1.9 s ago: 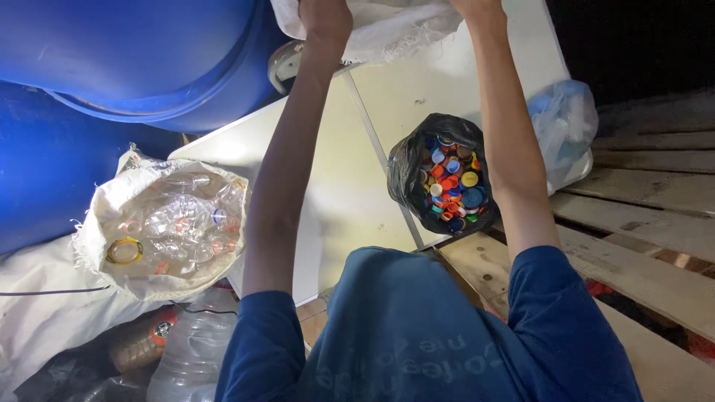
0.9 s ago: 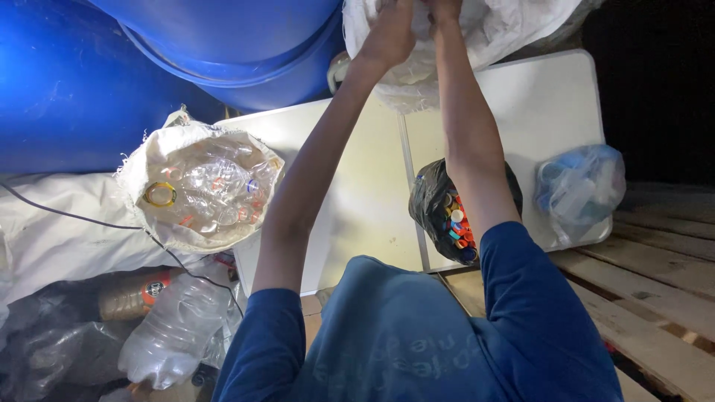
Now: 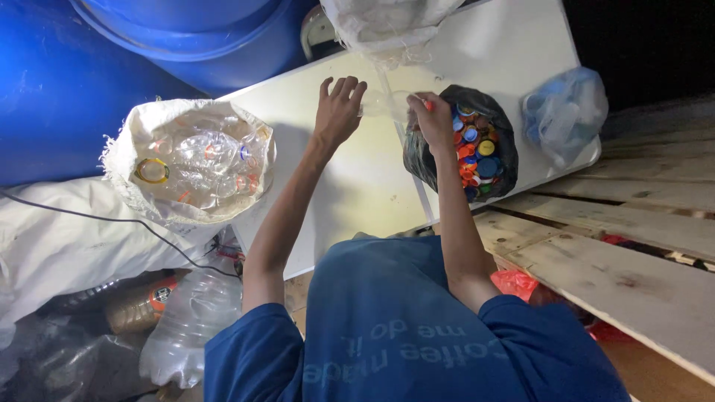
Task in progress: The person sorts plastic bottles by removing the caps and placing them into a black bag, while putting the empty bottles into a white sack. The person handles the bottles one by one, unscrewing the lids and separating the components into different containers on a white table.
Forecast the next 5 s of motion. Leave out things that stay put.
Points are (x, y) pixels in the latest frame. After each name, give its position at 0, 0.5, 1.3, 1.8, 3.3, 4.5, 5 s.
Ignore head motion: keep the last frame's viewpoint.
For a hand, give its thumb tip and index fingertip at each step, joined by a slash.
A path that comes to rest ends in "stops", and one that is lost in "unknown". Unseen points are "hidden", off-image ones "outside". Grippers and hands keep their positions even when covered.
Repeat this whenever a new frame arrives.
clear plastic bottle: (391, 105) (371, 153) (367, 190) (374, 197) (367, 195) (371, 193) (369, 190)
red bottle cap: (428, 105) (400, 127) hidden hidden (475, 191) hidden hidden
left hand: (358, 104)/(364, 82) (360, 174)/(350, 153) (359, 209)/(346, 192) (383, 212)/(367, 189) (415, 193)/(412, 163) (370, 219)/(348, 204) (370, 220)/(353, 209)
right hand: (410, 97)/(407, 100) (374, 135)/(383, 124) (378, 160)/(384, 160) (376, 168)/(384, 171) (467, 191)/(472, 185) (438, 196)/(440, 184) (380, 197)/(385, 183)

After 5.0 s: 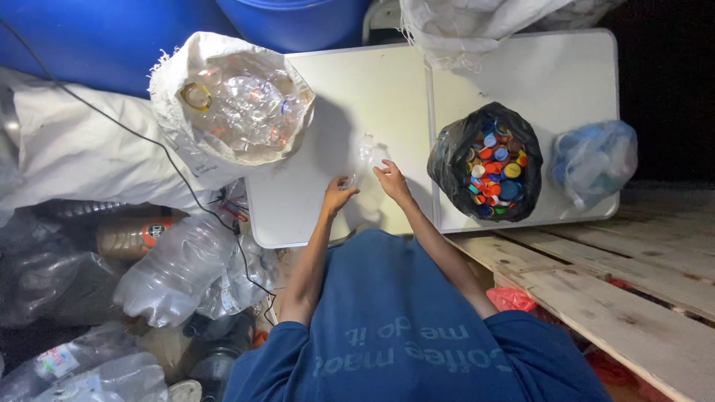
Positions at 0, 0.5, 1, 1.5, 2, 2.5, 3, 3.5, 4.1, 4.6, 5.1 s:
clear plastic bottle: (365, 160) (351, 158) (351, 164) (352, 169) (358, 147) (362, 161) (370, 156) (374, 160) (358, 156) (340, 164) (341, 159)
left hand: (357, 190)/(344, 177) (347, 185)/(332, 160) (356, 187)/(357, 179) (339, 189)/(367, 188) (358, 162)/(336, 140) (362, 175)/(360, 178) (378, 177)/(363, 150) (381, 179)/(368, 174) (345, 166)/(346, 152) (335, 161)/(332, 154) (331, 156)/(330, 152)
right hand: (374, 170)/(382, 160) (353, 135)/(360, 124) (359, 140)/(354, 135) (360, 142)/(352, 144) (374, 120)/(378, 120) (366, 148)/(368, 143) (372, 129)/(378, 129) (372, 151)/(378, 146) (374, 129)/(354, 143) (338, 172)/(335, 174) (341, 177)/(339, 173)

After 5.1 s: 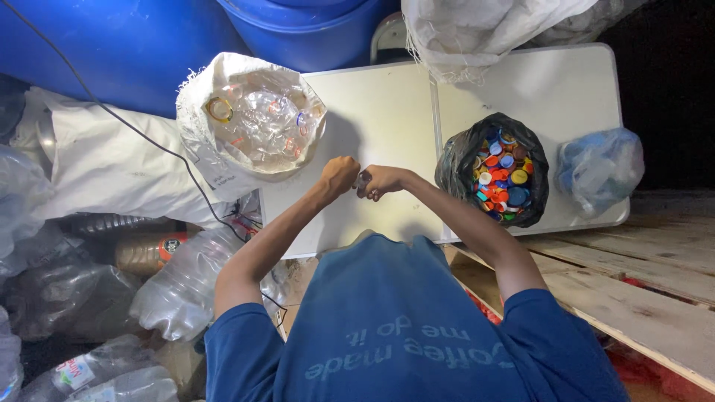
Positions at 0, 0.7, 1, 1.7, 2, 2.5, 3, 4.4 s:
clear plastic bottle: (361, 179) (372, 174) (365, 177) (359, 177) (364, 178) (355, 181) (354, 187) (208, 149)
left hand: (350, 176)/(349, 172) (350, 164)/(352, 154) (354, 168)/(357, 154) (350, 173)/(350, 174) (351, 173)/(358, 157) (349, 168)/(349, 164) (348, 171)/(345, 178) (198, 176)/(173, 157)
right hand: (361, 197)/(359, 193) (366, 165)/(358, 178) (360, 172)/(357, 176) (362, 187)/(360, 183) (357, 174)/(357, 179) (359, 181)/(355, 190) (354, 196)/(359, 189) (211, 166)/(193, 155)

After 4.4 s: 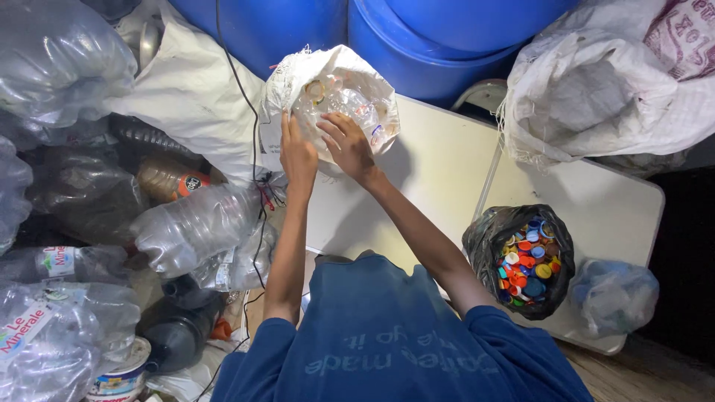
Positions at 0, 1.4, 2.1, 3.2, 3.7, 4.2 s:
left hand: (302, 141)/(293, 114) (293, 142)/(289, 110) (351, 159)/(349, 141) (604, 126)/(628, 115) unknown
right hand: (326, 139)/(319, 124) (293, 133)/(289, 123) (371, 175)/(368, 169) (616, 127)/(635, 114) unknown

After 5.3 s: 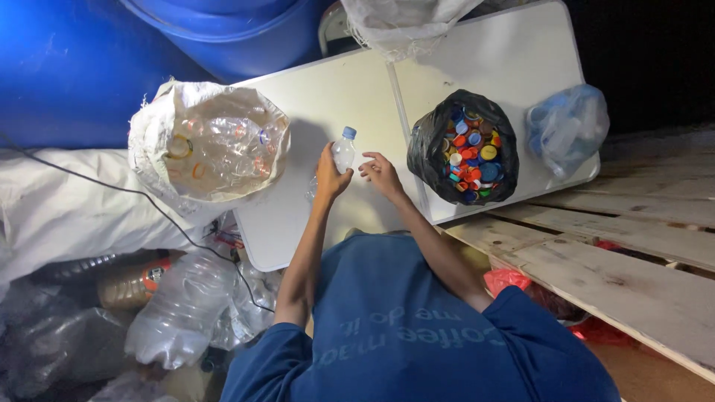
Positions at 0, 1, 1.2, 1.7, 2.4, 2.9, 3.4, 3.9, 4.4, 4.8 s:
clear plastic bottle with blue neck ring: (336, 162) (345, 175) (340, 164) (338, 158) (343, 160) (343, 160) (346, 167) (363, 179) (365, 171) (347, 197)
light blue bottle cap: (349, 133) (365, 164) (375, 162) (368, 176) (468, 149) (481, 158) (470, 164) stops
left hand: (350, 168)/(331, 140) (351, 189)/(354, 163) (341, 181)/(354, 157) (348, 183)/(355, 164) (430, 163)/(437, 146) (430, 176)/(447, 165) (358, 190)/(370, 176) (373, 190)/(351, 162) (356, 196)/(349, 164) (347, 210)/(361, 204)
right hand: (363, 166)/(362, 154) (366, 167)/(362, 160) (371, 168)/(367, 159) (363, 181)/(361, 175) (456, 152)/(468, 142) (465, 161)/(483, 146) (379, 187)/(375, 170) (355, 174)/(359, 160) (358, 151)/(360, 156) (353, 171)/(359, 177)

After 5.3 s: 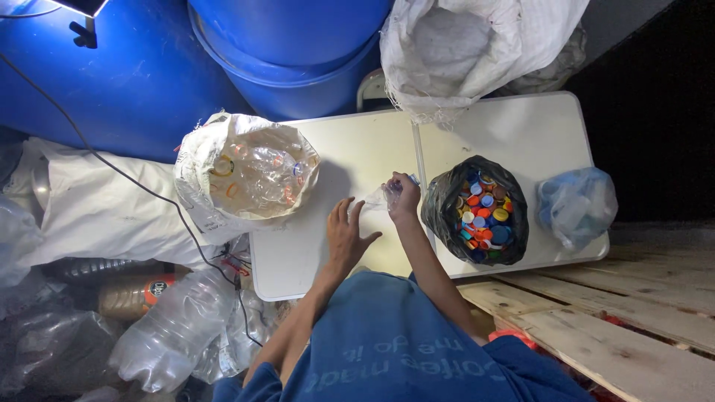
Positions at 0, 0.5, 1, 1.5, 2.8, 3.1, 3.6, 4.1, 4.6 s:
clear plastic bottle with blue neck ring: (382, 198) (378, 214) (377, 233) (379, 231) (381, 219) (362, 215) (353, 204) (361, 181) (380, 194)
left hand: (380, 233)/(358, 200) (360, 211)/(369, 225) (367, 229)/(380, 249) (364, 233)/(375, 239) (360, 219)/(371, 240) (335, 219)/(354, 239) (323, 204)/(344, 208) (357, 199)/(354, 192) (379, 214)/(377, 211)
right hand: (395, 174)/(396, 180) (385, 187)/(391, 188) (392, 206)/(386, 210) (396, 193)/(399, 201) (400, 181)/(398, 189) (383, 202)/(370, 187) (355, 202)/(353, 186) (357, 179)/(361, 165) (377, 188)/(378, 174)

